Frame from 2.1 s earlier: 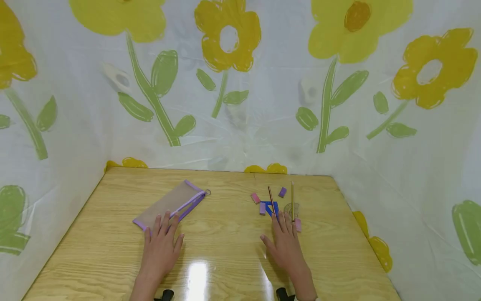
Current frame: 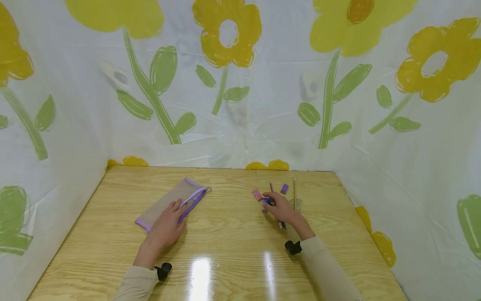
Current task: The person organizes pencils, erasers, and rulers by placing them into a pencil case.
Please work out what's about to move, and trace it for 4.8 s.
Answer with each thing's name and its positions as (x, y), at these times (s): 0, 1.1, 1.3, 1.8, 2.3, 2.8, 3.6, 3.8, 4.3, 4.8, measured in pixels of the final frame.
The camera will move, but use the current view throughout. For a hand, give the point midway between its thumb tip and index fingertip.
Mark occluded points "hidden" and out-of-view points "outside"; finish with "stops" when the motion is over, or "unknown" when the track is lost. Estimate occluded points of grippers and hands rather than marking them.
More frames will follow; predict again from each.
mesh pencil case with purple trim: (171, 204) (189, 208) (190, 207) (191, 208) (192, 209) (191, 208) (192, 210) (194, 209) (199, 211) (202, 212)
pink eraser: (257, 195) (256, 196) (256, 196) (255, 195) (255, 194) (255, 192) (248, 190) (245, 191) (233, 189) (220, 185)
left hand: (184, 212) (187, 204) (188, 202) (185, 202) (184, 200) (181, 198) (183, 201) (185, 201) (190, 203) (194, 203)
right hand: (262, 200) (255, 199) (255, 199) (255, 200) (256, 196) (255, 194) (248, 192) (245, 192) (233, 191) (220, 187)

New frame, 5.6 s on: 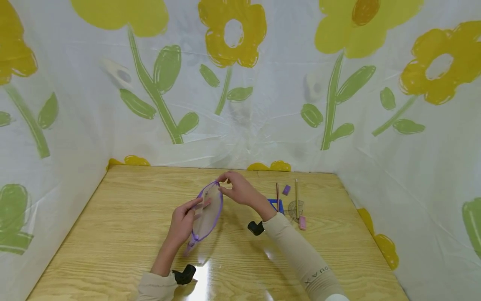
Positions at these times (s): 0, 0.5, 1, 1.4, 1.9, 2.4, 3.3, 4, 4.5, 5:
left hand: (196, 204) (193, 205) (190, 205) (189, 205) (188, 206) stops
right hand: (216, 186) (225, 190) (234, 201) (239, 207) (248, 208) (258, 208) (267, 206) stops

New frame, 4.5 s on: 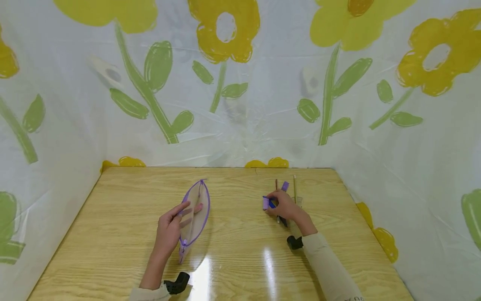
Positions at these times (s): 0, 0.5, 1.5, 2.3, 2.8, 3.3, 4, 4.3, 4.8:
light purple eraser: (265, 203) (265, 202) (249, 207) (227, 201) (209, 192) (204, 192) hidden hidden hidden
right hand: (265, 205) (265, 204) (247, 208) (224, 203) (207, 194) (201, 194) (203, 192) (208, 193) (212, 197)

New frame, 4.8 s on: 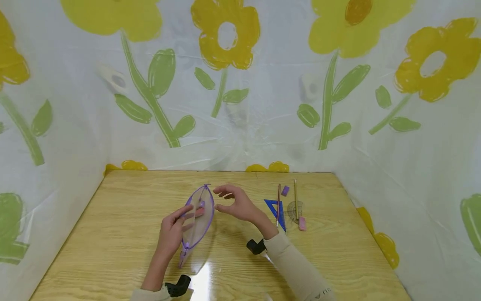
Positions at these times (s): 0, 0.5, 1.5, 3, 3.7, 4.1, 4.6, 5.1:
red pencil: (278, 205) (278, 205) (278, 205) (278, 205) (279, 206) (280, 205) (275, 205) (268, 205)
right hand: (213, 200) (225, 205) (266, 204) (277, 198) (275, 200) (277, 198) (273, 195) (266, 192)

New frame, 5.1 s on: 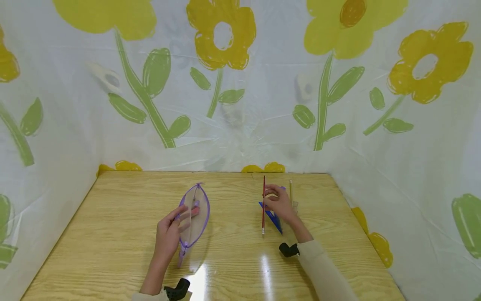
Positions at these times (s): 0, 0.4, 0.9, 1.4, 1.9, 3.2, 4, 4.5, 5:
mesh pencil case with purple trim: (193, 217) (193, 219) (191, 220) (188, 221) (187, 222) (183, 226) stops
red pencil: (264, 206) (251, 201) (235, 201) (215, 196) (199, 210) (183, 221) (182, 225) (181, 225) (182, 221)
left hand: (180, 212) (179, 213) (177, 215) (175, 217) (175, 217) (170, 219) (164, 220) (165, 219) (168, 219)
right hand: (262, 193) (251, 190) (233, 193) (214, 187) (198, 201) (182, 204) (197, 201) (212, 208) (232, 214)

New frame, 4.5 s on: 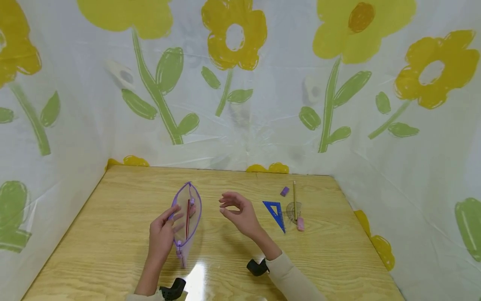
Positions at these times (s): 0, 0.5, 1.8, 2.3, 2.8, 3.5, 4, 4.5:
blue triangle ruler: (276, 212) (276, 212) (276, 212) (270, 213) (264, 212) (261, 212) stops
right hand: (218, 204) (237, 211) (276, 203) (269, 206) (261, 206) (259, 210) (255, 213) (254, 214)

